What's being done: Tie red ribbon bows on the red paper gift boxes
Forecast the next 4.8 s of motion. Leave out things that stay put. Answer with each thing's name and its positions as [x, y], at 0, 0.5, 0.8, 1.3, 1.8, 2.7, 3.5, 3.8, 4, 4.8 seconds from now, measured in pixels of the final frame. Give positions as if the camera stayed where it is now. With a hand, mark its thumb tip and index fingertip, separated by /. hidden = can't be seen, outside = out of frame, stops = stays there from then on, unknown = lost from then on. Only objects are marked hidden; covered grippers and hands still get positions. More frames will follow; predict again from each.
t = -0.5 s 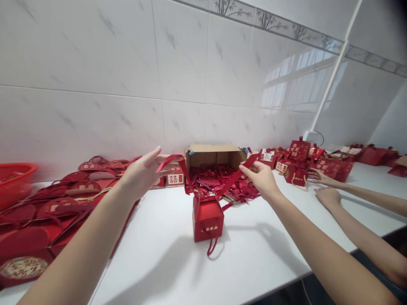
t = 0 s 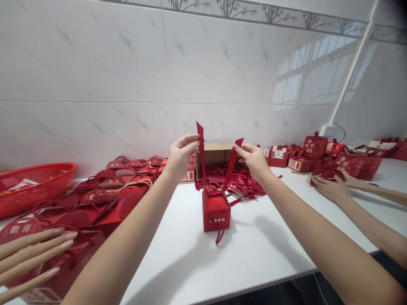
red satin ribbon: [214, 190] [214, 190] [216, 194] [209, 207] [211, 208] [212, 205] [213, 208] stops
left hand: [201, 143]/[199, 136] [201, 139]/[198, 139] [197, 136]/[193, 136] [188, 149]/[184, 149] [191, 147]/[185, 146] [195, 146]/[190, 145] [216, 167]/[207, 155] [205, 169]/[206, 165] [203, 168]/[205, 166] [156, 207]/[162, 206]
right hand: [233, 145]/[233, 148] [230, 139]/[230, 142] [233, 138]/[232, 141] [239, 149]/[237, 150] [237, 147]/[236, 147] [241, 143]/[239, 143] [215, 161]/[213, 168] [215, 172]/[206, 174] [217, 174]/[203, 175] [267, 204]/[270, 214]

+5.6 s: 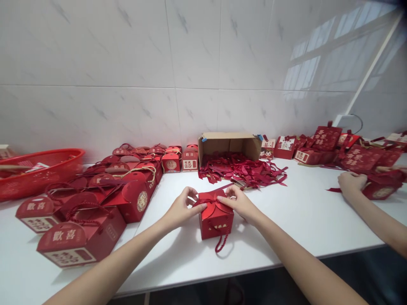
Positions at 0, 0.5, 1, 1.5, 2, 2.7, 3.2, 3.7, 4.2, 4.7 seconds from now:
red satin ribbon: [214, 200] [214, 202] [214, 202] [214, 203] [220, 197] [214, 198] [218, 191] [214, 196] stops
left hand: [207, 204]/[198, 198] [204, 201]/[190, 210] [203, 204]/[193, 207] [203, 205]/[199, 194] [217, 195]/[216, 191] [205, 198]/[201, 201] [220, 173]/[225, 178] [213, 195]/[211, 197] [210, 197]/[210, 198] [213, 195]/[209, 194]
right hand: [218, 197]/[226, 196] [224, 195]/[234, 205] [228, 193]/[238, 204] [233, 190]/[233, 192] [229, 192]/[225, 187] [219, 193]/[215, 193] [212, 201]/[211, 204] [214, 196]/[219, 189] [219, 197]/[214, 198] [214, 199]/[212, 200]

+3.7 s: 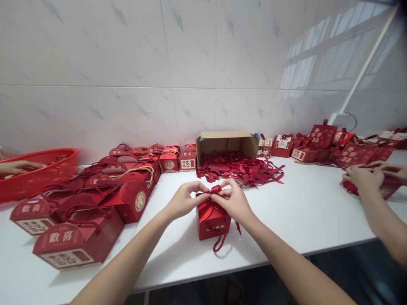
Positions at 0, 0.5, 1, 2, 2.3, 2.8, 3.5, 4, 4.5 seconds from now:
red paper gift box: [213, 219] [213, 219] [210, 223] [206, 233] stops
red satin ribbon: [212, 195] [212, 195] [211, 197] [211, 211] [207, 209] [202, 210] stops
left hand: [210, 194]/[209, 196] [207, 197]/[208, 198] [211, 194]/[207, 193] [203, 207]/[207, 209] [200, 207]/[206, 208] [199, 203]/[202, 203] [194, 208]/[201, 207] [194, 210]/[201, 206] [203, 204]/[200, 212]
right hand: [212, 195]/[217, 189] [217, 196]/[212, 197] [211, 198]/[210, 200] [221, 213]/[221, 218] [217, 207]/[208, 202] [219, 212]/[205, 210] [218, 217]/[201, 219] stops

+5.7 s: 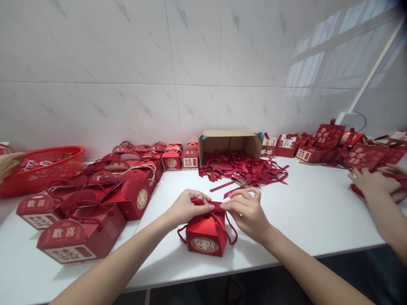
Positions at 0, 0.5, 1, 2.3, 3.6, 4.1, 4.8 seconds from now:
red paper gift box: [207, 232] [207, 233] [201, 231] [316, 174] stops
red satin ribbon: [213, 210] [215, 213] [319, 164] stops
red paper gift box: [81, 233] [81, 233] [81, 233] [81, 233] [129, 240] [187, 220] [201, 230]
red satin ribbon: hidden hidden hidden hidden hidden [285, 157] [274, 254]
left hand: [215, 207]/[205, 213] [214, 212]/[208, 214] [194, 188]/[197, 188] [226, 207]/[231, 200] [123, 265]/[71, 229] [180, 234]/[164, 200] [191, 234]/[193, 202]
right hand: [228, 206]/[223, 211] [233, 211]/[229, 216] [223, 260]/[227, 195] [266, 217]/[270, 206] unknown

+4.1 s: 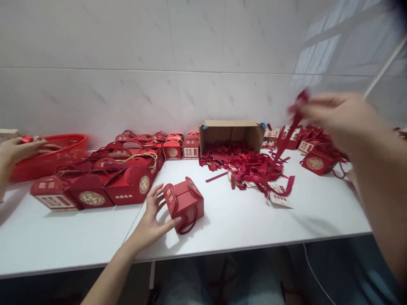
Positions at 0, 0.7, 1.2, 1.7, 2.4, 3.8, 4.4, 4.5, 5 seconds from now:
red paper gift box: [184, 204] [197, 213] [198, 216] [197, 216] [198, 214] [198, 217] stops
red satin ribbon: [283, 146] [263, 233] [243, 218] [238, 217] [211, 192] [217, 216] [216, 216] [217, 216] [216, 213]
left hand: [178, 217]/[163, 186] [188, 216]/[191, 187] [201, 196]/[206, 195] [204, 192]/[204, 199] [185, 203]/[183, 199] [176, 203]/[172, 193] stops
right hand: [312, 113]/[297, 122] [232, 189]/[243, 203] [214, 193]/[225, 202] [208, 191]/[217, 202] [234, 146]/[232, 153] [197, 191]/[197, 198] [197, 193]/[198, 200] [197, 192]/[197, 200] [193, 190]/[192, 195]

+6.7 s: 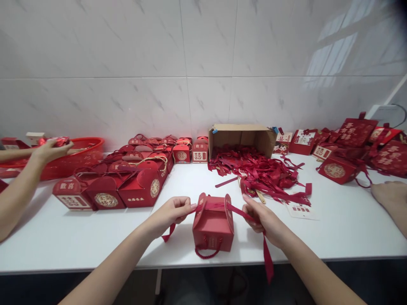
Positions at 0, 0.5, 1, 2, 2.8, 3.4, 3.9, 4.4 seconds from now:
left hand: [197, 205]/[182, 212] [194, 208]/[181, 216] [194, 236]/[199, 239] [158, 179]/[161, 176] [182, 147]/[183, 144] [191, 138]/[194, 143] [225, 150]/[218, 153] [205, 160]/[208, 151]
right hand: [242, 198]/[250, 216] [237, 208]/[249, 217] [241, 236]/[237, 249] [268, 184]/[269, 179] [244, 153]/[239, 150] [238, 147]/[233, 145] [223, 155]/[216, 150] [228, 171]/[212, 170]

